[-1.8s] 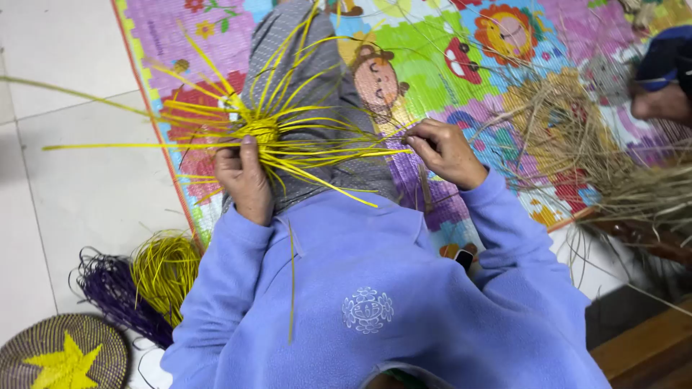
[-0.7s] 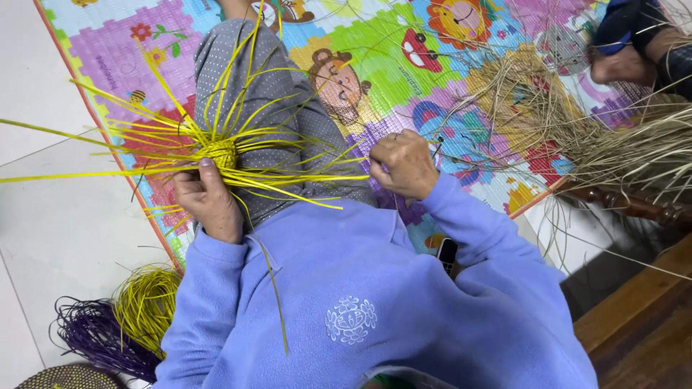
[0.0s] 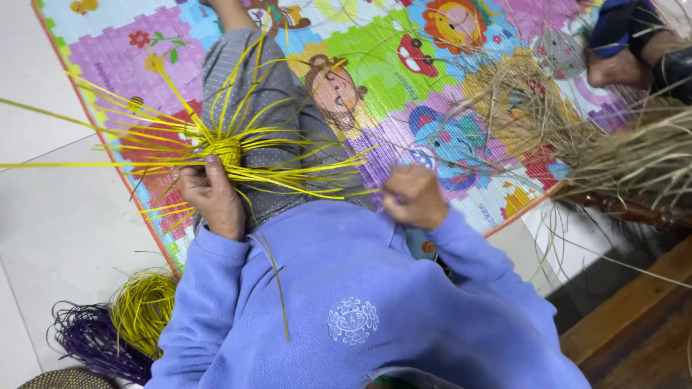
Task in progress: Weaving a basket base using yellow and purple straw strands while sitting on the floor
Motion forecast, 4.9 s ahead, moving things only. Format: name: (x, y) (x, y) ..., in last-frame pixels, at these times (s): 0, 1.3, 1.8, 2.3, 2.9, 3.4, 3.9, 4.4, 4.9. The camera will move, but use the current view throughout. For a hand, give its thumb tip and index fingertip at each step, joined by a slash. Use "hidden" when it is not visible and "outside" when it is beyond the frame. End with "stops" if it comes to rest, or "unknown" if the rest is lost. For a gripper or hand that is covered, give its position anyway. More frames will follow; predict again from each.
yellow woven straw basket base: (224, 151) (241, 172) (249, 179) (247, 180) (247, 179) (247, 176) (225, 193) (220, 195) (232, 195)
left hand: (211, 157)/(208, 166) (239, 190)/(240, 179) (234, 197)/(232, 190) (165, 271)/(161, 268) (144, 284)/(139, 282) (133, 294)/(129, 290) (214, 215)/(209, 205) (217, 209)/(219, 204) (217, 207)/(217, 208)
right hand: (381, 190)/(389, 194) (253, 181)/(233, 164) (249, 177)/(248, 175) (245, 176)/(242, 179) (247, 177)/(241, 177) (249, 175)/(244, 173) (233, 196)/(226, 192) (220, 199)/(217, 191) (240, 181)/(241, 179)

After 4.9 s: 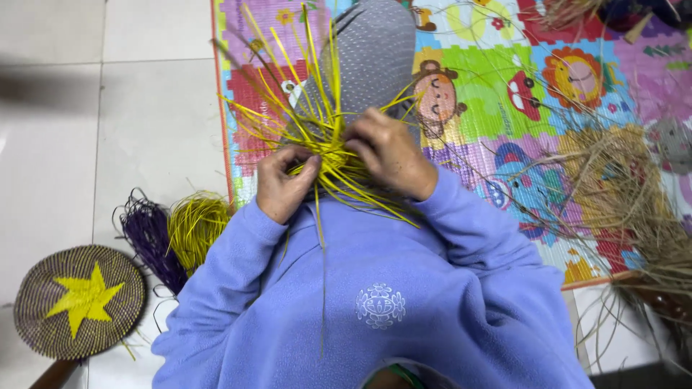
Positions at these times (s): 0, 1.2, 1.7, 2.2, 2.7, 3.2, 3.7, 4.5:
bundle of yellow and purple straw: (178, 234) (178, 234) (178, 234) (178, 234) (178, 234) (178, 234) (109, 254) (69, 257)
short thin straw strand: hidden hidden (197, 121) (139, 121) (149, 142) hidden hidden hidden
left hand: (314, 161)/(313, 161) (299, 159)/(298, 158) (182, 128)/(183, 129) (127, 160)/(128, 163) (135, 189)/(135, 191) (135, 250)/(133, 248) (211, 221)/(142, 221) (174, 226)/(171, 212)
right hand: (348, 144)/(350, 142) (392, 135)/(393, 136) (352, 220)/(350, 217) (359, 347)/(334, 355) (356, 335)/(348, 359) (356, 345)/(349, 358) (336, 305)/(321, 293) (224, 225)/(203, 209)

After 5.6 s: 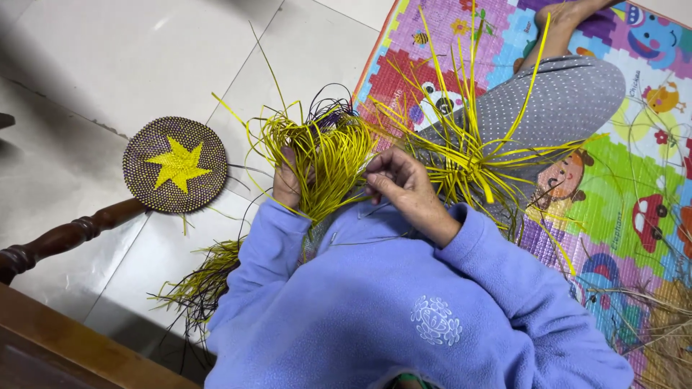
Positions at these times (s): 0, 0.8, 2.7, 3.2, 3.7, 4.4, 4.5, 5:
bundle of yellow and purple straw: (324, 155) (321, 161) (278, 163) (292, 172) stops
long yellow straw strand: hidden (361, 173) hidden outside outside (599, 257) (611, 261) outside
left hand: (296, 150)/(310, 162) (281, 139)/(302, 153) (296, 185)/(274, 159) (364, 268)/(387, 245) (534, 299)/(555, 291) (581, 254)/(580, 255) (575, 251)/(574, 252) (555, 246)/(554, 246)

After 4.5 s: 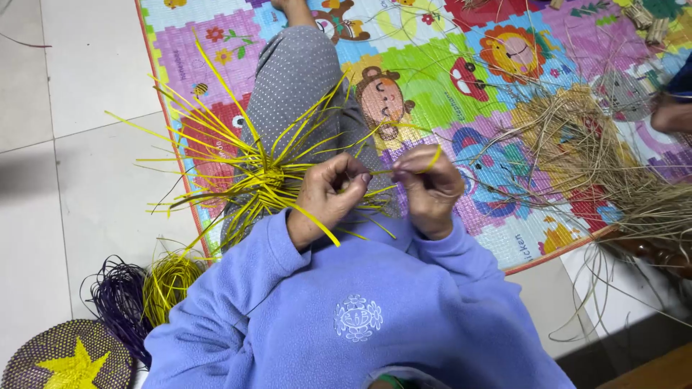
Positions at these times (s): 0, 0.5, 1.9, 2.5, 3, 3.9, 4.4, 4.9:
small knife: (430, 205) (430, 205) hidden hidden hidden (429, 82) (519, 97) (635, 77)
long yellow straw strand: (382, 172) (478, 148) (399, 159) (393, 158) (373, 185) (350, 137) (305, 128) (371, 244)
left hand: (365, 182)/(366, 182) (362, 184)/(362, 184) (378, 175)/(380, 178) (375, 171)/(373, 172) (369, 189)/(378, 190) (294, 160)/(285, 187) (115, 169)/(105, 194) (341, 288)/(341, 290)
right hand: (396, 168)/(403, 172) (669, 106)/(675, 114) (494, 185)/(498, 182) (423, 172)/(412, 175) (369, 187)/(377, 178) (422, 88)/(426, 112) (507, 101)/(509, 124) (689, 53)/(651, 44)

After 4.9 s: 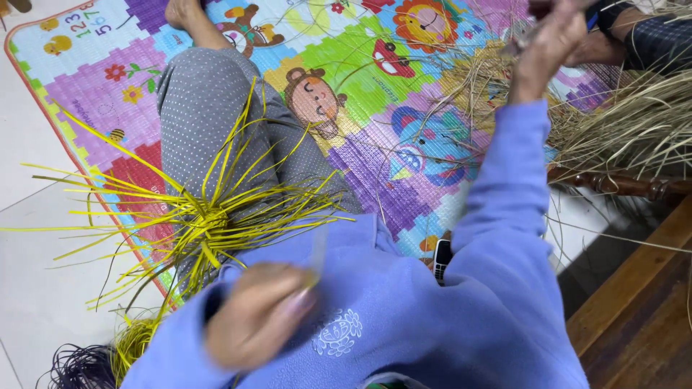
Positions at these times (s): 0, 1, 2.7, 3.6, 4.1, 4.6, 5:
small knife: (521, 41) (325, 43) (384, 177) hidden hidden hidden hidden
long yellow straw strand: (318, 254) (290, 154) (336, 249) (422, 98) (207, 236) (211, 232) (197, 259)
left hand: (291, 311)/(294, 311) (263, 201)/(257, 229) outside/(211, 386) (159, 300)/(157, 304) (140, 302)/(149, 302) (112, 315)/(124, 308) (162, 295)/(170, 285)
right hand: (566, 9)/(535, 4) (310, 50)/(321, 69) (389, 166)/(403, 172) unknown

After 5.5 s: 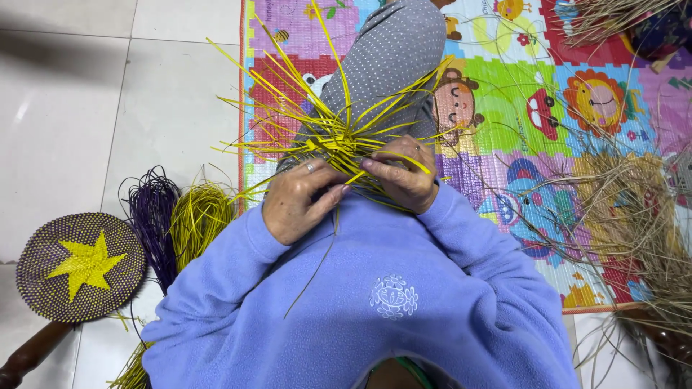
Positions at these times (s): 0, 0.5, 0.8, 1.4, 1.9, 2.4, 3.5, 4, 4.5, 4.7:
long yellow straw strand: (357, 176) (437, 143) (455, 150) (398, 152) (398, 159) (396, 177) (374, 165) (354, 161) (408, 169) hidden
left hand: (344, 190)/(345, 184) (291, 253)/(292, 251) (245, 239)/(246, 238) (126, 213)/(119, 219) (99, 213)/(105, 216) (312, 203)/(316, 203) (284, 185)/(287, 184) (118, 181)/(120, 181) (324, 186)/(326, 183) (332, 167)/(331, 164)
right hand: (371, 164)/(363, 164) (475, 108)/(485, 105) (534, 108)/(547, 109) (500, 131)/(505, 125) (493, 149)/(491, 167) (431, 186)/(434, 165) (398, 154)/(399, 153) (453, 159)/(451, 163) (386, 176)/(383, 155) (352, 169)/(350, 160)

